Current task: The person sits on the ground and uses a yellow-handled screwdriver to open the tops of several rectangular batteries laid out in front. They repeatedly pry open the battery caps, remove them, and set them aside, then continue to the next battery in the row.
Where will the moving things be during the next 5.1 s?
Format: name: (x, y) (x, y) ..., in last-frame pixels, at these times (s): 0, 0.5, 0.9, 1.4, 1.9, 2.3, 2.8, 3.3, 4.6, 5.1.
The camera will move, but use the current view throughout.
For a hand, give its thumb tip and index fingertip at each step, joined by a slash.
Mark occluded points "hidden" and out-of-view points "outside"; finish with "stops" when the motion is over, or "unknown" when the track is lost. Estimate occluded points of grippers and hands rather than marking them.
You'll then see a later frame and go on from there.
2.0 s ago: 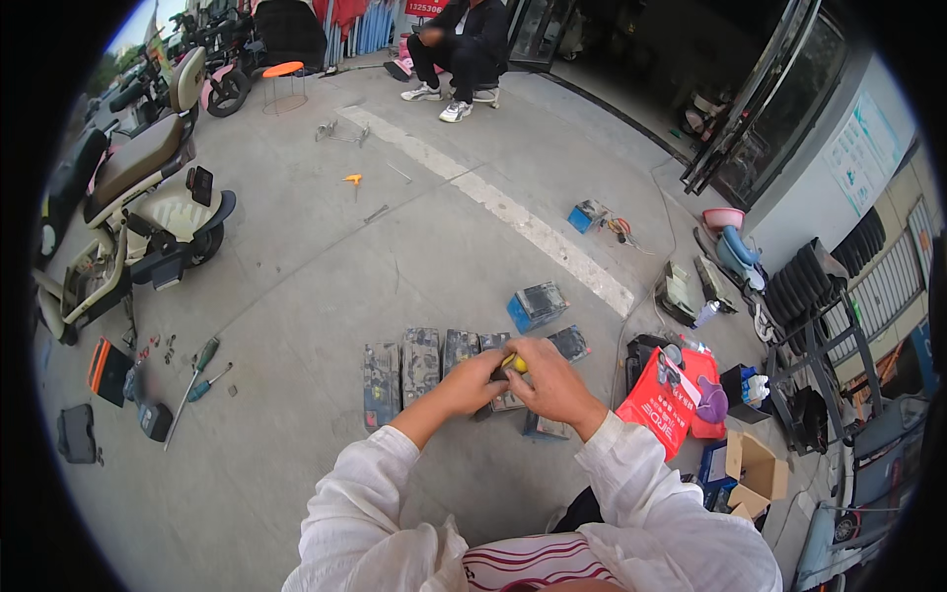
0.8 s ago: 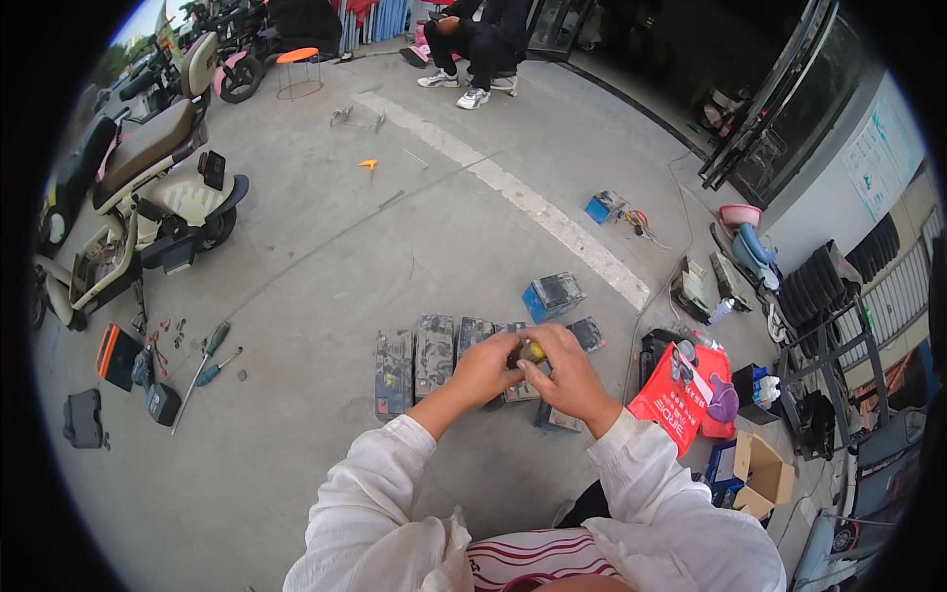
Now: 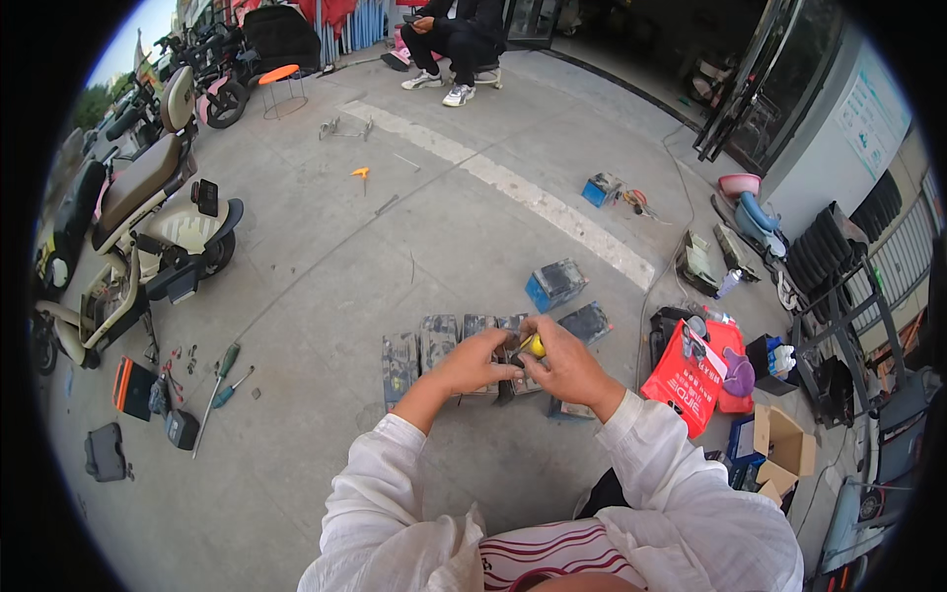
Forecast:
yellow-handled screwdriver: (531, 345) (537, 347) (538, 350) (536, 351) (543, 347) (536, 345) (530, 345) (529, 347) (575, 346) (580, 345)
left hand: (516, 366)/(511, 338) (397, 337)/(386, 332) (396, 348)/(384, 338) (402, 355)/(386, 341) (401, 356)/(387, 337) (396, 353)/(382, 336) (395, 352)/(381, 336) (462, 380)/(464, 365) (479, 397)/(483, 393) (486, 430)/(480, 426)
right hand: (520, 357)/(528, 330) (527, 351)/(541, 332) (527, 356)/(539, 334) (532, 356)/(539, 333) (529, 351)/(536, 330) (529, 352)/(533, 328) (525, 352)/(524, 322) (533, 359)/(524, 326) (572, 355)/(581, 324) (578, 354)/(586, 323)

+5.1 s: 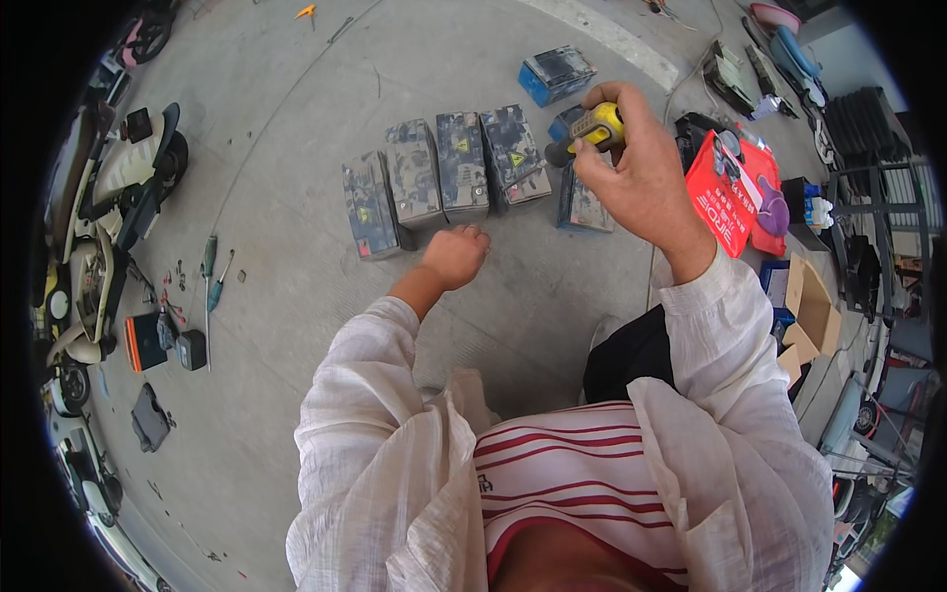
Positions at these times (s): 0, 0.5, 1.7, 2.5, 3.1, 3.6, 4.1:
yellow-handled screwdriver: (584, 135) (577, 135) (602, 139) (584, 139) (695, 128) (672, 103) (633, 133)
dusty battery with yellow warning triangle: (513, 155) (513, 155) (513, 155) (513, 155) (517, 159) (523, 167) (530, 179)
left hand: (484, 251)/(477, 246) (484, 228)/(477, 199) (493, 244)/(479, 200) (479, 229)/(466, 197) (532, 138)/(507, 103) (529, 141)/(511, 120) (476, 217)/(471, 216)
right hand: (582, 148)/(592, 104) (576, 147)/(584, 105) (596, 150)/(606, 110) (580, 151)/(587, 110) (686, 137)/(710, 104) (661, 107)/(682, 80) (634, 133)/(649, 101)

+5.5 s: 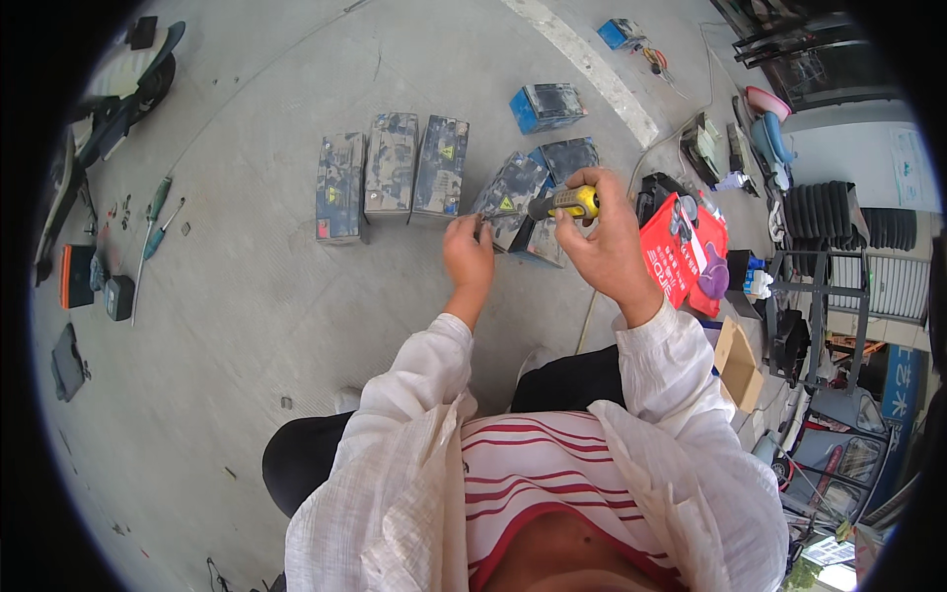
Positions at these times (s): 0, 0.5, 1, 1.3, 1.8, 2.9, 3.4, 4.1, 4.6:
right hand: (561, 214)/(574, 181) (565, 213)/(575, 179) (582, 217)/(573, 183) (585, 217)/(573, 184) (589, 220)/(576, 188) (566, 223)/(569, 190) (564, 219)/(571, 188) (552, 220)/(555, 185) (540, 185)/(567, 168)

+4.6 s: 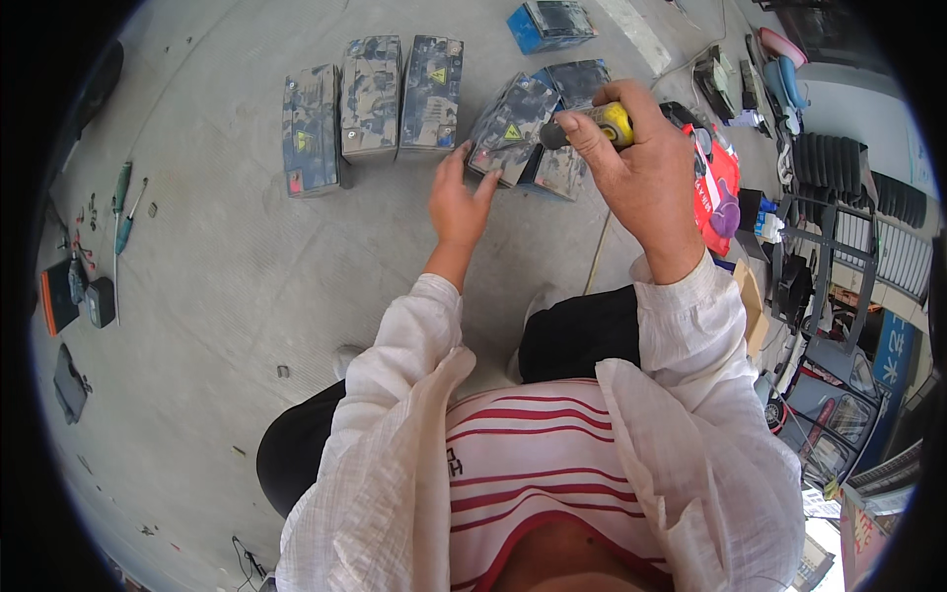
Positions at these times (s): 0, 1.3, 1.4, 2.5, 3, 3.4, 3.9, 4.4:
right hand: (563, 119)/(597, 99) (576, 148)/(590, 110) (573, 148)/(589, 109) (575, 133)/(604, 109) (577, 138)/(599, 112) (580, 144)/(598, 103) (580, 141)/(599, 101) (573, 130)/(607, 100)

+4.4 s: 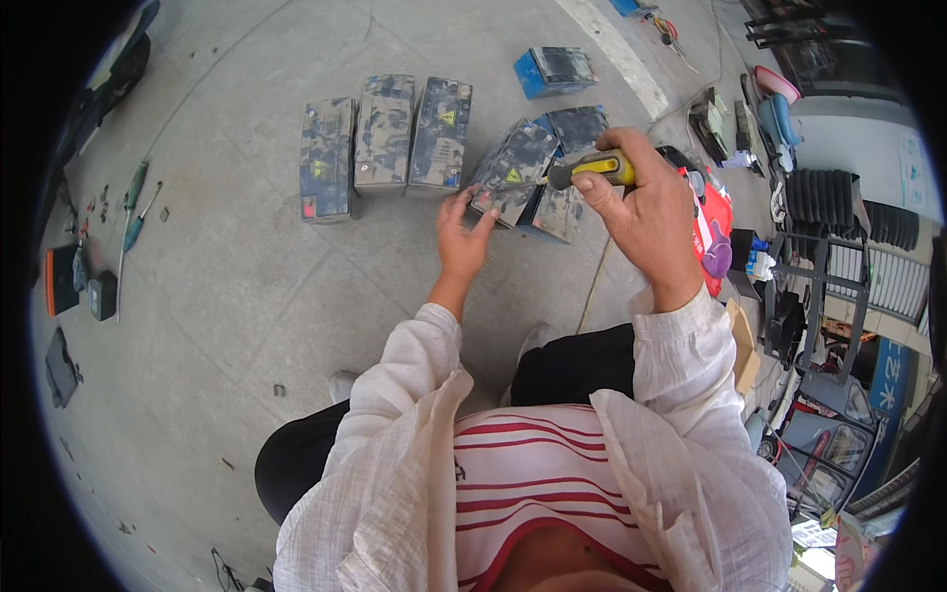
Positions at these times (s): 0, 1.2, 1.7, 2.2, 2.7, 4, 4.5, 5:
right hand: (571, 175)/(602, 148) (584, 185)/(596, 144) (591, 182)/(599, 137) (577, 188)/(595, 140) stops

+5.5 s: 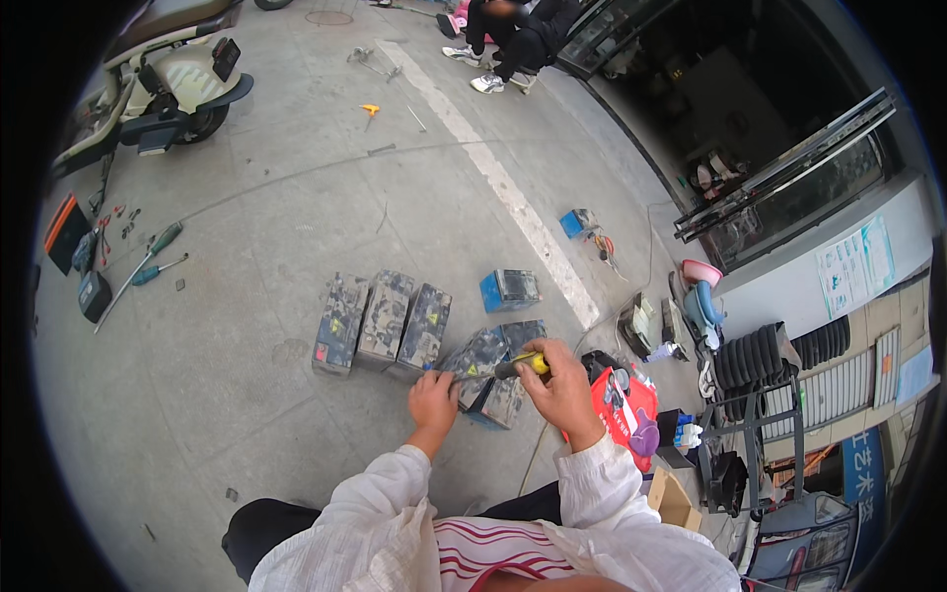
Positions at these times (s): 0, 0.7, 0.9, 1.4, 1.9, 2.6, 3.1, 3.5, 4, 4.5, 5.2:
yellow-handled screwdriver: (524, 366) (520, 367) (527, 359) (523, 364) (522, 361) (531, 358) (511, 355) (518, 366) (516, 370) (500, 343) (524, 366)
left hand: (457, 387)/(451, 378) (456, 386)/(451, 378) (455, 385)/(450, 378) (456, 386)/(450, 377) (455, 385)/(450, 378) (454, 386)/(448, 379) (453, 367)/(447, 351) (529, 336)/(510, 351) (542, 345)/(510, 359) (517, 302)/(502, 317) (533, 334)/(517, 345)
right hand: (521, 370)/(530, 348) (515, 374)/(529, 350) (521, 367)/(534, 345) (518, 368)/(529, 344) (510, 373)/(526, 347) (519, 361)/(541, 344) (495, 375)/(510, 342) (527, 354)/(526, 336) (519, 384)/(521, 375) (516, 400)/(516, 398) (504, 426)/(507, 417)

